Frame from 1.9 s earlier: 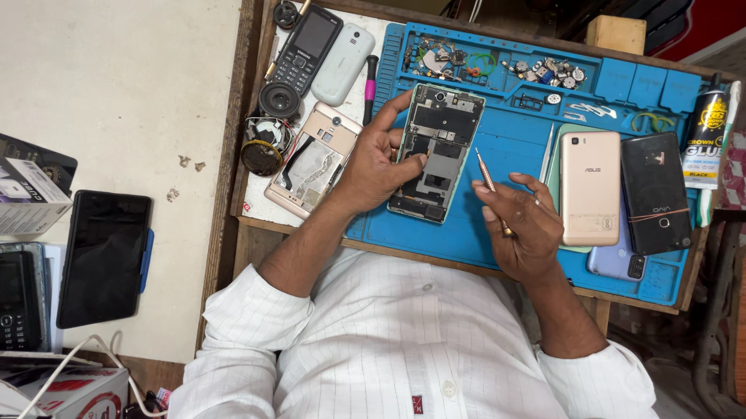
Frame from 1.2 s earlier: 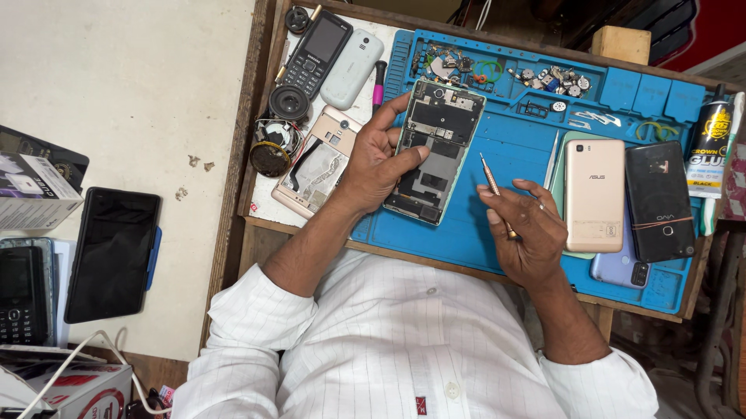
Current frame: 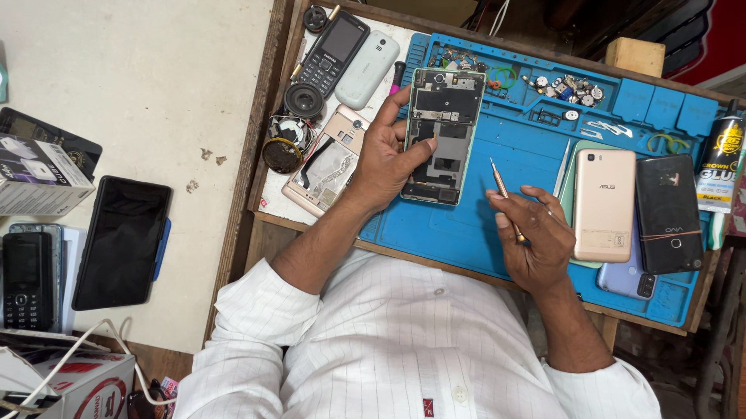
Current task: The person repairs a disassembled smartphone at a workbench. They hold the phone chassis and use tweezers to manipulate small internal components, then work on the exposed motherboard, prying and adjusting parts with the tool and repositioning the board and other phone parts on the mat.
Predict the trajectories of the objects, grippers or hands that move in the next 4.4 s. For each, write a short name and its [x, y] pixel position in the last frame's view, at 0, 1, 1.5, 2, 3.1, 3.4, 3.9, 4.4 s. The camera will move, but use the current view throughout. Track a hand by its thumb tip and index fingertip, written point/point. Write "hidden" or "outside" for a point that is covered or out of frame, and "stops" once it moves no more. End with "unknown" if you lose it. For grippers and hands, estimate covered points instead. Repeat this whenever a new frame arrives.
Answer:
opened smartphone chassis: [441, 136] [422, 133] [420, 130] [395, 125] [380, 127] stops
copper precision screwdriver: [505, 199] [507, 221] hidden hidden [583, 212] [556, 217] [536, 221] [529, 223]
blue motherboard with white shield: hidden hidden hidden hidden [518, 172] [492, 184] [480, 176] [476, 179]
stack of circuit boards: hidden [635, 107] [635, 107] [468, 183] [460, 186] stops
left hand: [434, 144]/[418, 85] [416, 122]/[405, 88] [419, 119]/[396, 71] [393, 118]/[382, 52] [464, 192]/[465, 138] [477, 196]/[475, 132] [463, 172]/[461, 124] [456, 164]/[462, 128]
right hand: [498, 213]/[496, 198] [484, 229]/[486, 209] [600, 186]/[606, 175] [481, 214]/[512, 186] [543, 196]/[559, 170] [513, 209]/[528, 180] [491, 223]/[506, 185] [481, 228]/[500, 183]

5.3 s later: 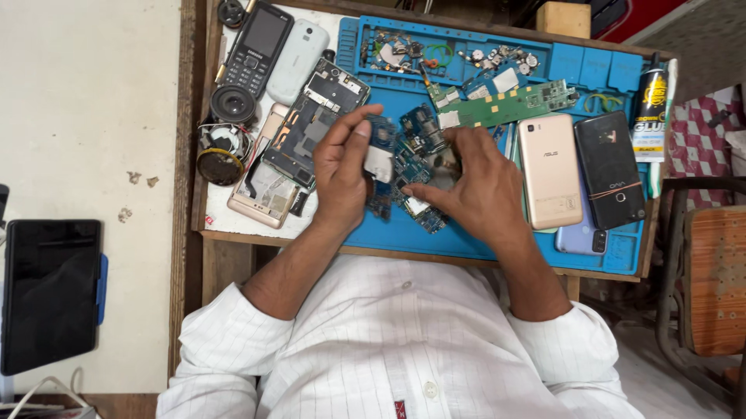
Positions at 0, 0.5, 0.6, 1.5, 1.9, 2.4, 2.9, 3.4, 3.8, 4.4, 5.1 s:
copper precision screwdriver: [448, 170] [644, 90] [696, 68] [513, 104] [525, 114] [656, 71] [567, 122] [494, 164] [445, 193] [396, 132] [444, 177]
blue motherboard with white shield: [380, 164] [374, 162] [380, 165] [380, 169] [381, 168] [382, 167] [379, 169] [369, 162] [340, 140] [347, 119] [396, 154]
stack of circuit boards: [424, 172] [536, 107] [590, 83] [591, 97] stops
long green circuit board: [507, 107] [507, 107] [507, 107] [484, 115] [484, 111] [602, 36] [597, 64] [593, 89] stops
blue L-shaped board with copper edges: hidden [441, 177] [441, 177] [441, 177] [441, 177] [441, 177] [441, 177] [441, 177] [428, 183] [382, 120] [484, 147]
left hand: [364, 127]/[378, 110] [359, 125]/[373, 108] [365, 127]/[381, 110] [371, 129]/[387, 113] [373, 130]/[390, 115] [374, 131]/[391, 115] [369, 131]/[384, 115] [354, 125]/[367, 107] [313, 101]/[322, 77] [330, 100]/[307, 65] [385, 133]/[381, 99]
right hand: [407, 192]/[447, 137] [550, 117]/[571, 90] [607, 80]/[629, 50] [502, 138]/[501, 91] [500, 127]/[508, 85] [588, 78]/[611, 37] [692, 55]/[712, 26] [590, 111]/[620, 85] [422, 213]/[438, 159] [384, 142]/[392, 85] [416, 184]/[431, 131]

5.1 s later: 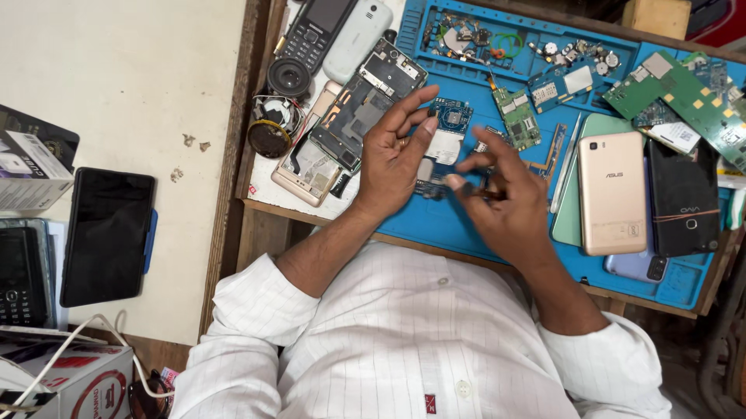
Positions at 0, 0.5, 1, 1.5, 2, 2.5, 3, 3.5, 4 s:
copper precision screwdriver: [490, 177] [504, 176] [510, 170] [519, 167] [514, 169] [516, 172] [518, 170] [510, 177] [510, 177]
blue motherboard with white shield: [442, 147] [454, 151] [456, 156] [461, 153] [457, 157] [458, 158] [459, 157] [454, 160] [453, 162]
left hand: [434, 124]/[434, 88] [439, 129]/[444, 92] [431, 121]/[444, 96] [431, 121]/[443, 111] [430, 124]/[438, 124] [431, 125]/[438, 123] [430, 121]/[440, 121] [430, 124]/[437, 129] [430, 125]/[438, 129]
right hand: [458, 181]/[483, 127] [467, 183]/[489, 129] [473, 184]/[478, 148] [479, 181]/[485, 145] [476, 182]/[481, 147] [475, 182]/[481, 148] [477, 182]/[482, 147] [471, 186]/[478, 151] [472, 185]/[477, 151]

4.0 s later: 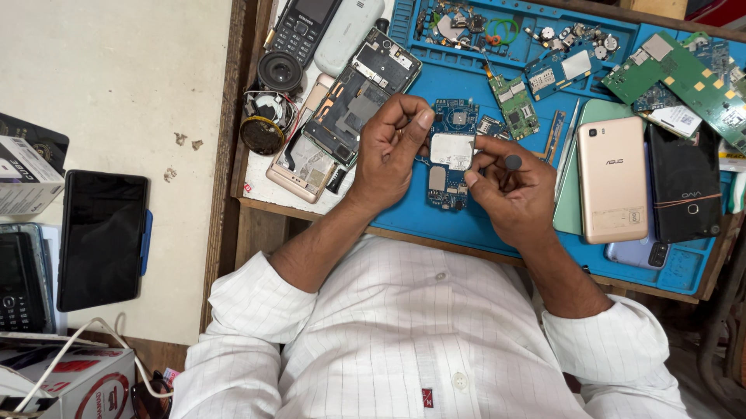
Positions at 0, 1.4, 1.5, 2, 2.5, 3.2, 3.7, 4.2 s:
copper precision screwdriver: [508, 166] [524, 169] [522, 176] hidden hidden [527, 174] [521, 173] [514, 176]
blue motherboard with white shield: [451, 152] [452, 129] [451, 127] [446, 114] [446, 109] stops
left hand: [426, 116]/[434, 120] [434, 117]/[444, 123] [432, 116]/[441, 121] [426, 107]/[436, 98] [426, 108]/[430, 92] [447, 133]/[428, 90] stops
right hand: [470, 176]/[475, 141] [543, 149]/[499, 148] [555, 157]/[501, 162] [535, 370]/[530, 355] outside [508, 162]/[504, 145] [501, 163]/[499, 146] [496, 166]/[496, 150]

